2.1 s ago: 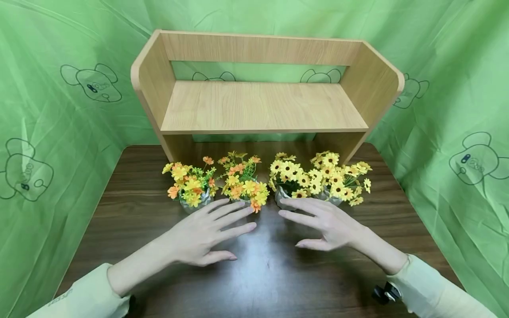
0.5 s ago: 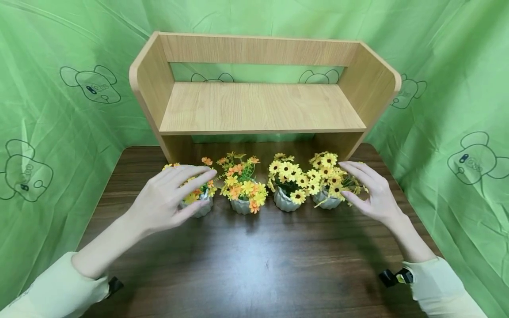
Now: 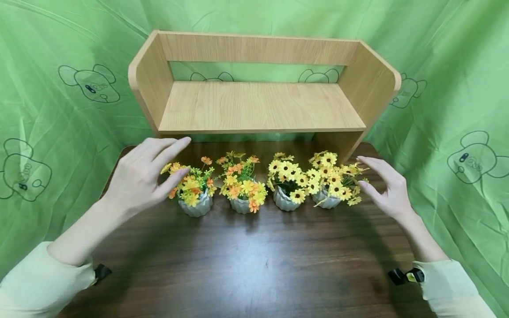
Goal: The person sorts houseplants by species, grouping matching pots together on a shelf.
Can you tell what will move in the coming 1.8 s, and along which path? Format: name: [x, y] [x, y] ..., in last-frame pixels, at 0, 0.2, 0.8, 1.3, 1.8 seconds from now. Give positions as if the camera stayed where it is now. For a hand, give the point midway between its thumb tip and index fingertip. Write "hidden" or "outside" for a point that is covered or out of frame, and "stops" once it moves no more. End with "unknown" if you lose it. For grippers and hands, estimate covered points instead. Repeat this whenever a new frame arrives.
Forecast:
left hand: [184, 154] [171, 142] [145, 112] [128, 84] [121, 67]
right hand: [361, 170] [365, 170] [376, 169] [374, 175] [367, 182]

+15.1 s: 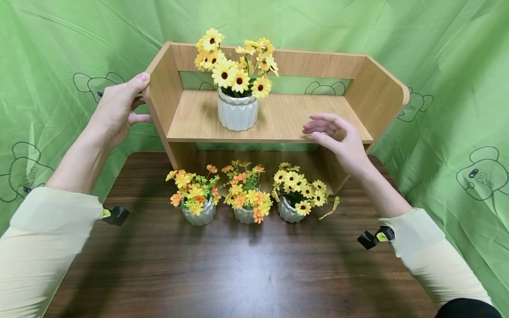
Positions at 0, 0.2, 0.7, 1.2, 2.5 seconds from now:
right hand: [312, 125] [319, 129] [328, 146] [332, 165] [324, 198]

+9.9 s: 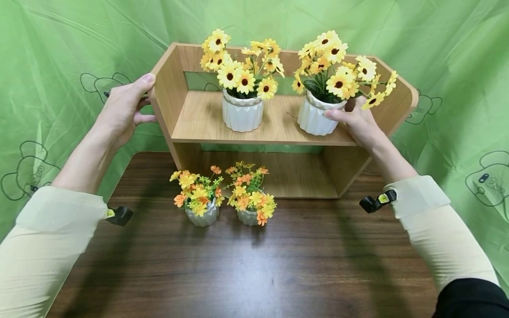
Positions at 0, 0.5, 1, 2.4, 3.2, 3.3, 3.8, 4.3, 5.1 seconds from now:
right hand: [328, 105] [322, 104] [322, 102] [321, 101] [326, 100] [327, 104] [339, 109] [350, 123] [322, 160]

